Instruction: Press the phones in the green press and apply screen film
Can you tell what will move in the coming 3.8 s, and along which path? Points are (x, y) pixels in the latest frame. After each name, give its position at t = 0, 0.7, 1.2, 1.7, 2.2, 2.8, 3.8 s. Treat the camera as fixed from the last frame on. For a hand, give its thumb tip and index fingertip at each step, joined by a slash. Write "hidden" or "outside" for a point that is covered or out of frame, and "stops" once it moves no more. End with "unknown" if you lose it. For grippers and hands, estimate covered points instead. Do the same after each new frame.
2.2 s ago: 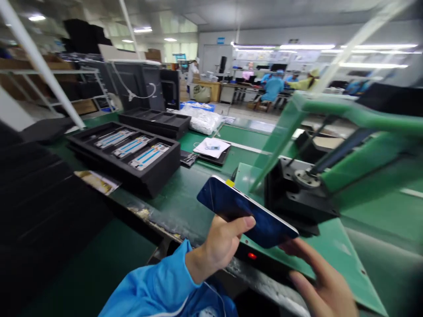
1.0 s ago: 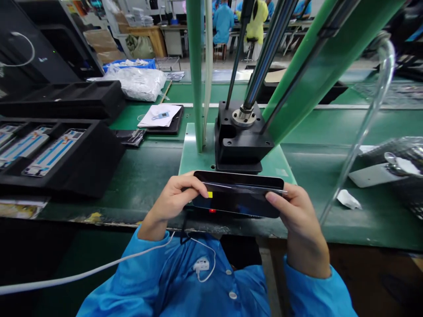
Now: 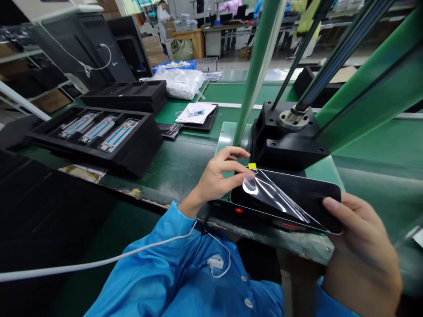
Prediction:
left hand: (254, 176)/(254, 177) (254, 175)/(254, 179) (253, 176)/(254, 180) (253, 176)/(254, 177) (252, 178)/(255, 178) (250, 168)/(251, 174) (327, 268)/(317, 239)
right hand: (320, 199)/(309, 193) (324, 197)/(319, 192) (323, 199)/(319, 191) (327, 198)/(324, 189) (327, 200)/(315, 193) (332, 196)/(316, 193) (314, 197)/(305, 198)

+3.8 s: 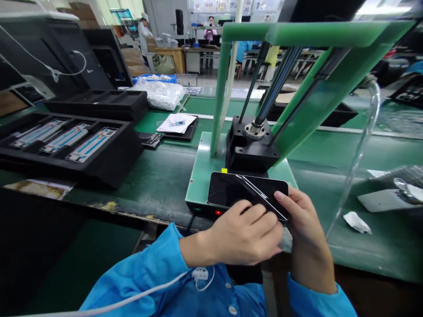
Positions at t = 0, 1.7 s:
left hand: (284, 249)/(277, 227) (364, 302)/(362, 241)
right hand: (272, 193)/(267, 195) (274, 207)/(254, 203)

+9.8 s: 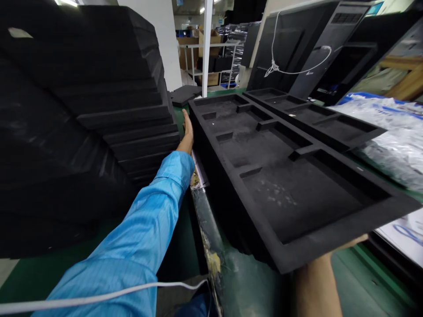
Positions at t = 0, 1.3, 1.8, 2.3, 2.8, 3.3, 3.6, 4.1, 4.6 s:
empty black foam tray: hidden hidden hidden (253, 147) (251, 145) (249, 134) stops

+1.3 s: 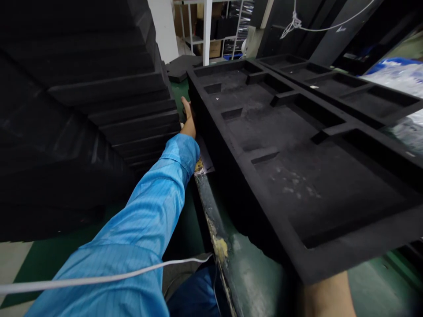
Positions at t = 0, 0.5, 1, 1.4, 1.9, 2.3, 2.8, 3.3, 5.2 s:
empty black foam tray: hidden hidden (265, 128) (266, 123) (265, 109) stops

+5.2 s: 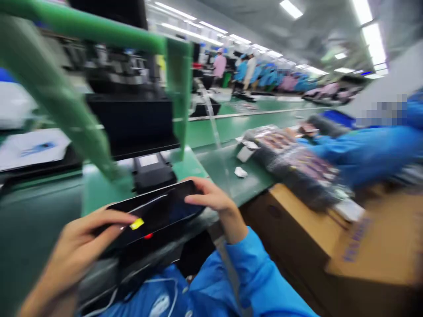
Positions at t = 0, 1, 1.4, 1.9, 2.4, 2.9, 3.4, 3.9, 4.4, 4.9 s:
black smartphone with yellow-tabbed screen film: (157, 214) (173, 200) (172, 198) (169, 202) (173, 196) (171, 201) (174, 199) (180, 189) (181, 190) (176, 194)
left hand: (133, 220)/(139, 221) (128, 225)/(141, 223) (126, 219)/(138, 210) (127, 201)/(137, 192) (121, 198)/(129, 179) (133, 216)/(155, 208) (139, 192)/(137, 197) (137, 177)/(146, 183) (136, 179)/(144, 184) (132, 179)/(140, 186)
right hand: (183, 203)/(178, 190) (187, 191)/(184, 186) (181, 191)/(180, 186) (184, 192)/(184, 187) (184, 186)/(185, 184) (182, 192)/(180, 188) (188, 188)/(188, 186) (194, 178)/(189, 172) (193, 177)/(189, 173) (190, 185)/(185, 180)

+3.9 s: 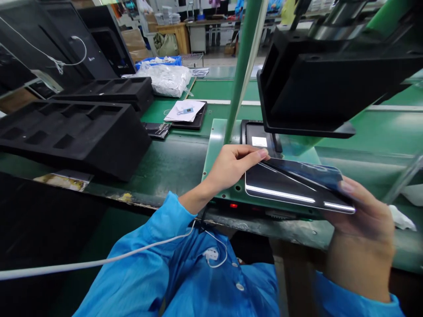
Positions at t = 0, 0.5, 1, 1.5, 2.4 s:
black smartphone with yellow-tabbed screen film: (296, 184) (296, 185) (289, 186) (290, 189) (281, 184)
left hand: (273, 151)/(271, 160) (269, 152)/(267, 161) (265, 150)/(264, 160) (270, 155)/(268, 167) (263, 152)/(260, 163)
right hand: (337, 182)/(319, 170) (335, 180)/(318, 172) (327, 187)/(312, 177) (334, 190)/(316, 178) (325, 192)/(314, 187)

